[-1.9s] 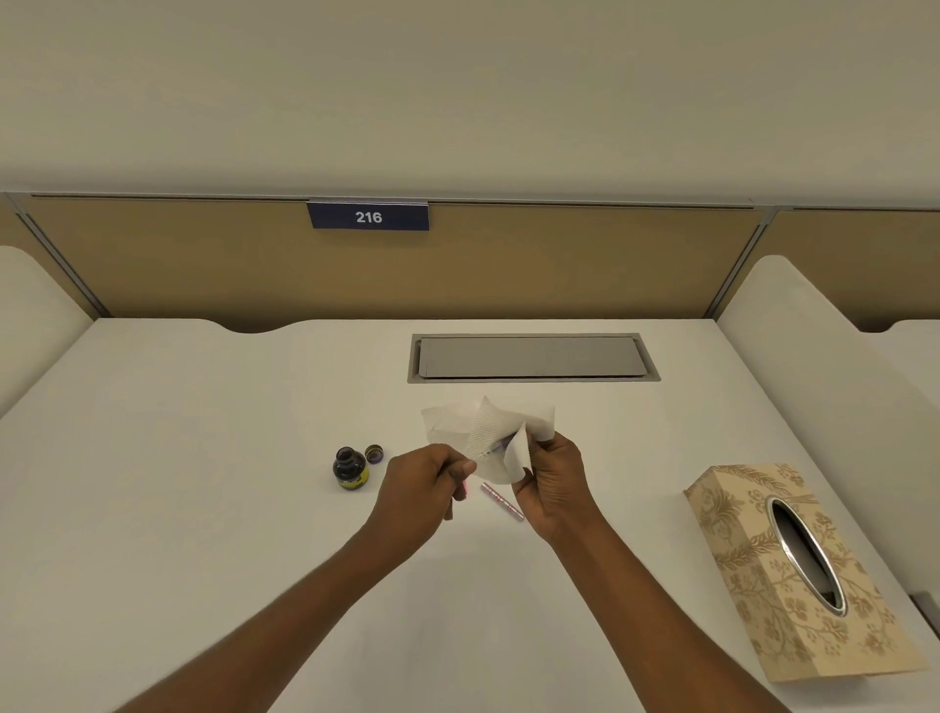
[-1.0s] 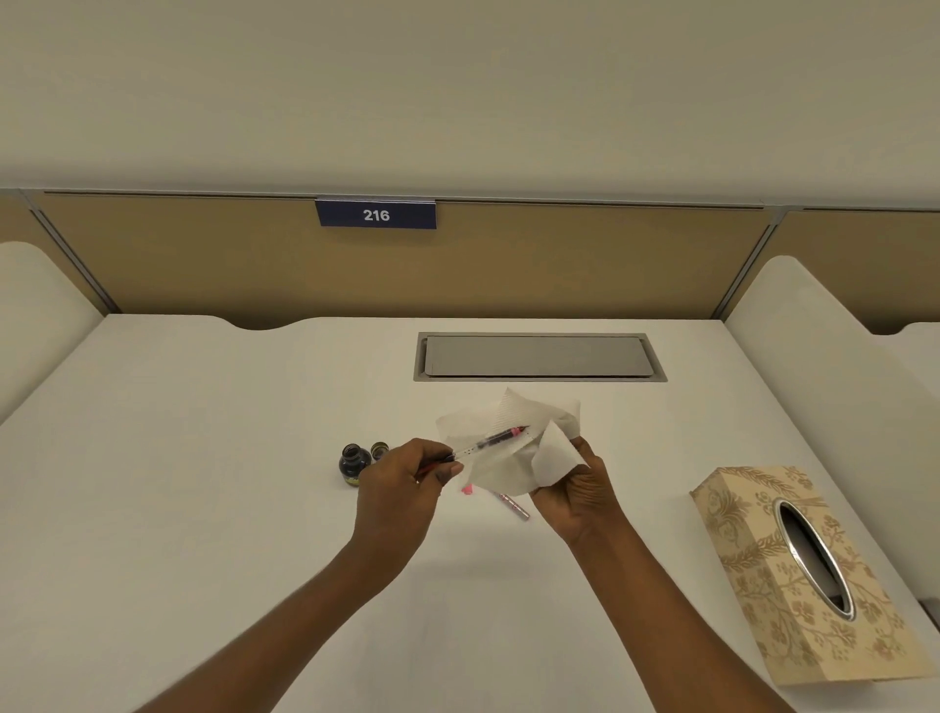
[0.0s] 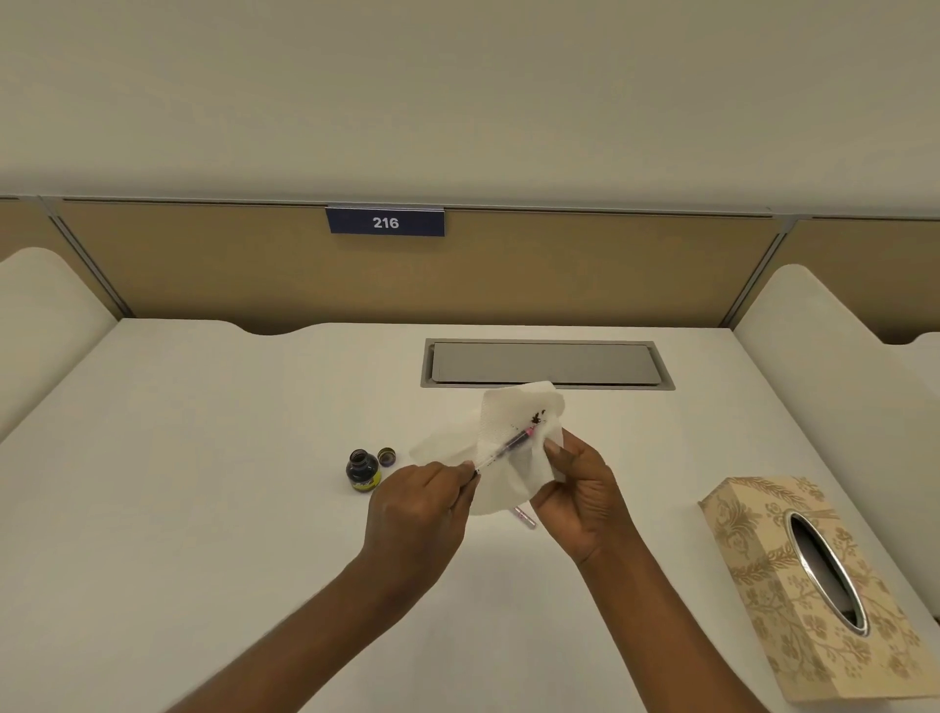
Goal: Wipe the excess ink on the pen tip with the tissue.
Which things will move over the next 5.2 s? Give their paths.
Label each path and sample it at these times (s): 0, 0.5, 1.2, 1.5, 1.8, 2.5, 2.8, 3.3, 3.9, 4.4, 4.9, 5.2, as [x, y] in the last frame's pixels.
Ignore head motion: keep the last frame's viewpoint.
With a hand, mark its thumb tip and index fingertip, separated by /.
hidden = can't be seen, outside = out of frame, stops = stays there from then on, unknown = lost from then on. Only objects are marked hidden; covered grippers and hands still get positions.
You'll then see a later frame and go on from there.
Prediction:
white tissue: [508, 450] [512, 445] [500, 436] [499, 420] [495, 430] [501, 434] [526, 452] [520, 448] [519, 422] [539, 414] [520, 416] [553, 407]
pink-tipped fountain pen: [505, 448] [496, 449] [485, 450] [494, 443] [496, 450] [496, 455] [492, 452] [484, 446] [478, 483] [486, 468] [473, 476] [475, 465]
left hand: [471, 468]/[463, 473] [464, 476]/[457, 478] [466, 478]/[464, 485] [473, 477]/[475, 489] [478, 476]/[479, 489] [467, 483]/[470, 495] [463, 484]/[464, 500] [463, 473]/[453, 496] [473, 484]/[463, 492] [464, 490]/[463, 501] [454, 494]/[452, 506] [442, 494]/[441, 510]
right hand: [534, 440]/[518, 413] [577, 413]/[533, 401] [493, 438]/[491, 432] [509, 412]/[511, 402] [499, 424]/[501, 416] [502, 439]/[506, 426] [532, 431]/[532, 428] [533, 479]/[511, 428] [505, 448]/[506, 423] [519, 438]/[527, 412] [496, 446]/[504, 416] [528, 429]/[539, 409]

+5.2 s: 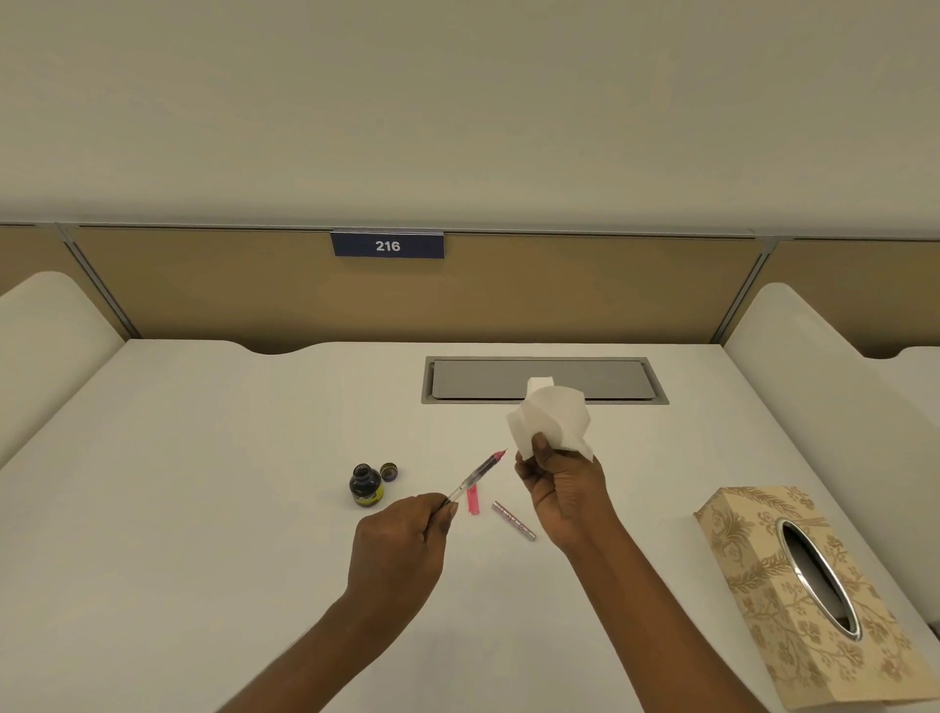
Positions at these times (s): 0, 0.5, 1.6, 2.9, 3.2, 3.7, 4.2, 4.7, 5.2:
white tissue: [551, 419] [509, 431] [538, 432] [485, 443] [505, 449] [560, 477] [607, 542] [627, 556] [614, 539]
pink-tipped fountain pen: [477, 473] [466, 491] [482, 482] [463, 491] [461, 491] [510, 485] [576, 541] [595, 561] [577, 545]
left hand: [446, 501]/[445, 518] [455, 501]/[455, 518] [452, 507]/[452, 525] [453, 498]/[456, 522] [454, 496]/[460, 519] [479, 504]/[484, 526] [541, 557]/[546, 579] [558, 582]/[560, 603] [546, 570]/[550, 591]
right hand: [527, 440]/[537, 421] [495, 461]/[494, 431] [529, 455]/[525, 439] [492, 457]/[484, 442] [496, 462]/[494, 451] [555, 482]/[558, 472] [609, 540]/[614, 521] [626, 578]/[623, 545] [618, 536]/[613, 544]

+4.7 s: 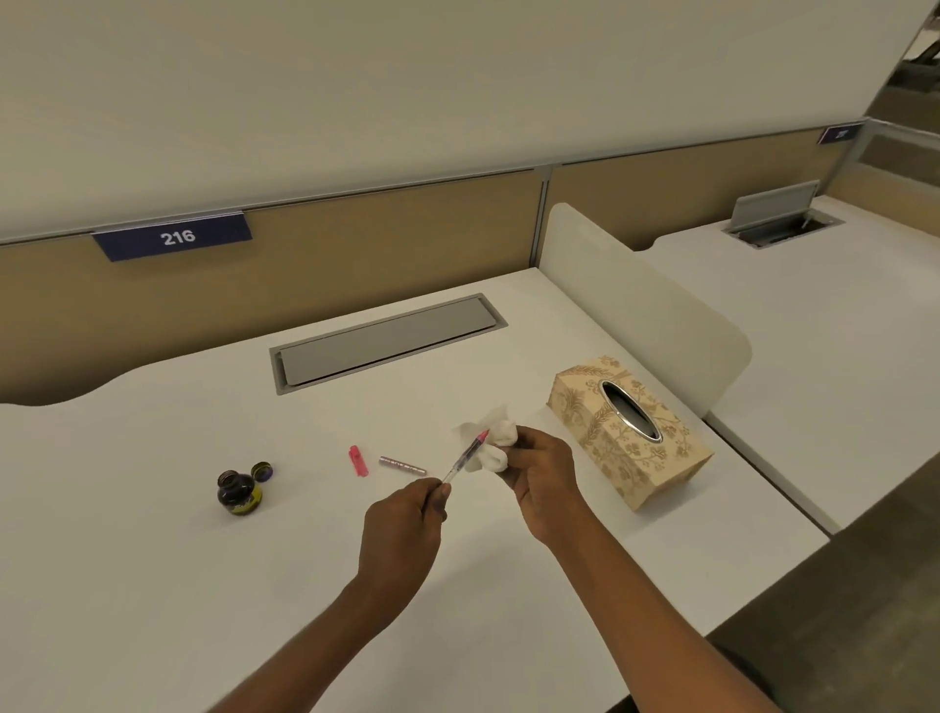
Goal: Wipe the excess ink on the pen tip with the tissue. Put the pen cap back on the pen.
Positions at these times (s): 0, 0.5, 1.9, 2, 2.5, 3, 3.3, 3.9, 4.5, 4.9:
white tissue: [491, 442] [480, 437] [425, 466] [428, 461] [446, 450] [454, 446] [453, 444] [445, 433] [425, 446] [415, 445]
pink-tipped fountain pen: [466, 456] [450, 451] [420, 422] [421, 419] [436, 411] [443, 413] [443, 413] [429, 399] [410, 404] [395, 404]
translucent patterned pen barrel: [402, 466] [402, 466] [402, 466] [402, 466] [402, 466] [417, 469] [396, 452] [382, 446] [382, 433] [369, 430]
left hand: [441, 484]/[448, 501] [429, 482]/[438, 497] [394, 455]/[396, 463] [394, 455]/[401, 465] [412, 446]/[413, 456] [405, 447]/[393, 469] [393, 454]/[391, 468] [380, 445]/[370, 450] [378, 439]/[365, 436] [360, 436]/[352, 438]
right hand: [495, 460]/[485, 435] [482, 433]/[481, 440] [411, 432]/[402, 438] [412, 428]/[405, 436] [424, 419]/[421, 430] [432, 417]/[431, 423] [434, 419]/[429, 418] [423, 402]/[419, 401] [394, 418]/[391, 413] [387, 410]/[381, 407]

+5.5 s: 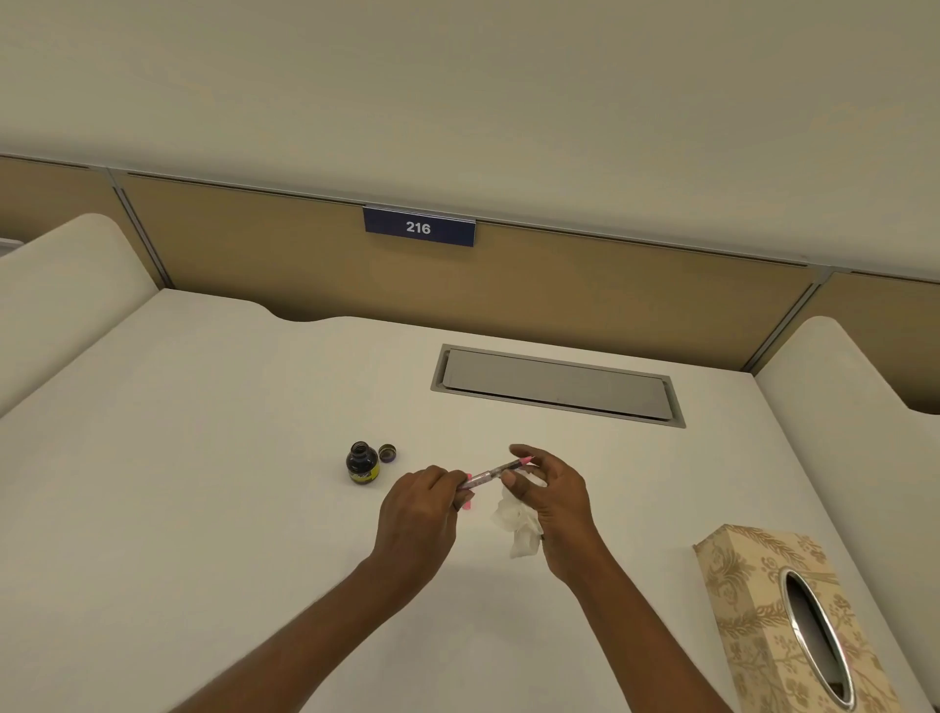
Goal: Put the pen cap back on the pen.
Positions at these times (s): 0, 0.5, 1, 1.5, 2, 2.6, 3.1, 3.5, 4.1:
right hand: [502, 475]/[509, 449] [495, 470]/[502, 451] [495, 471]/[499, 447] [496, 473]/[497, 451] [496, 470]/[499, 451] [501, 470]/[499, 448] [502, 465]/[496, 461] [500, 468]/[497, 460] [503, 460]/[493, 471]

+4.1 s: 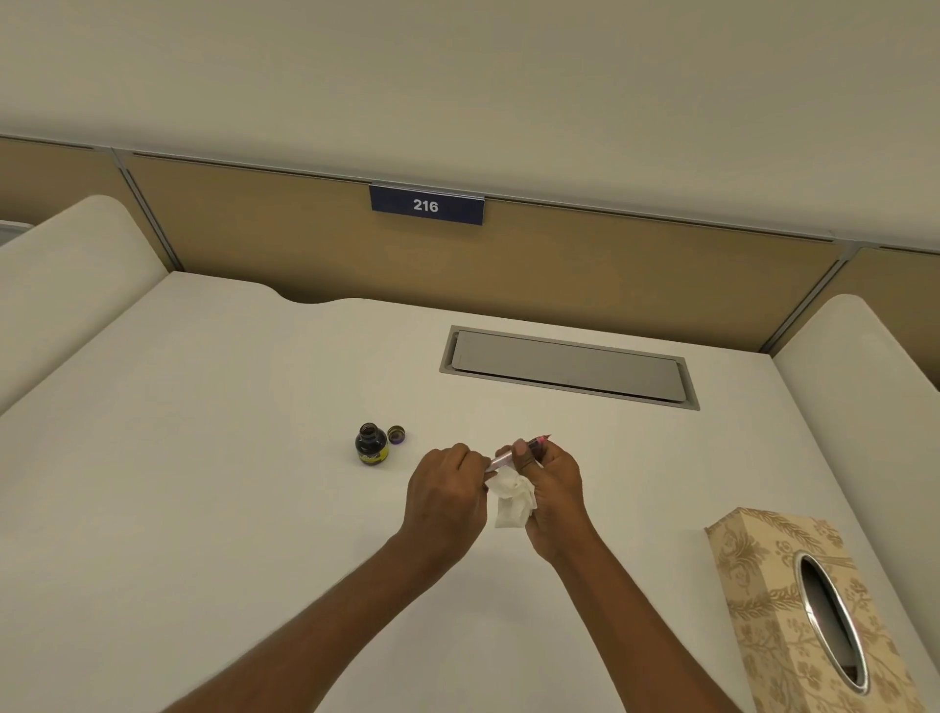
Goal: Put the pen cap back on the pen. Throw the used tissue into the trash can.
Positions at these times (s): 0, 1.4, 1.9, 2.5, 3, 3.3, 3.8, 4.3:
white tissue: [511, 497] [464, 534] [450, 542] [458, 509] [492, 515] [561, 561] outside outside
pink-tipped fountain pen: [523, 450] [464, 478] [454, 482] stops
translucent patterned pen barrel: [498, 463] [458, 496] [453, 496] [447, 497] [447, 512] [447, 521] stops
left hand: [479, 468]/[476, 471] [444, 543]/[443, 533] [431, 555]/[432, 541] [435, 526]/[436, 528] [477, 520]/[474, 514] [549, 578]/[560, 533] outside outside
right hand: [512, 441]/[502, 452] [450, 496]/[451, 498] [446, 495]/[454, 502] [459, 485]/[463, 482] [485, 510]/[492, 494] [551, 553]/[554, 544] outside outside

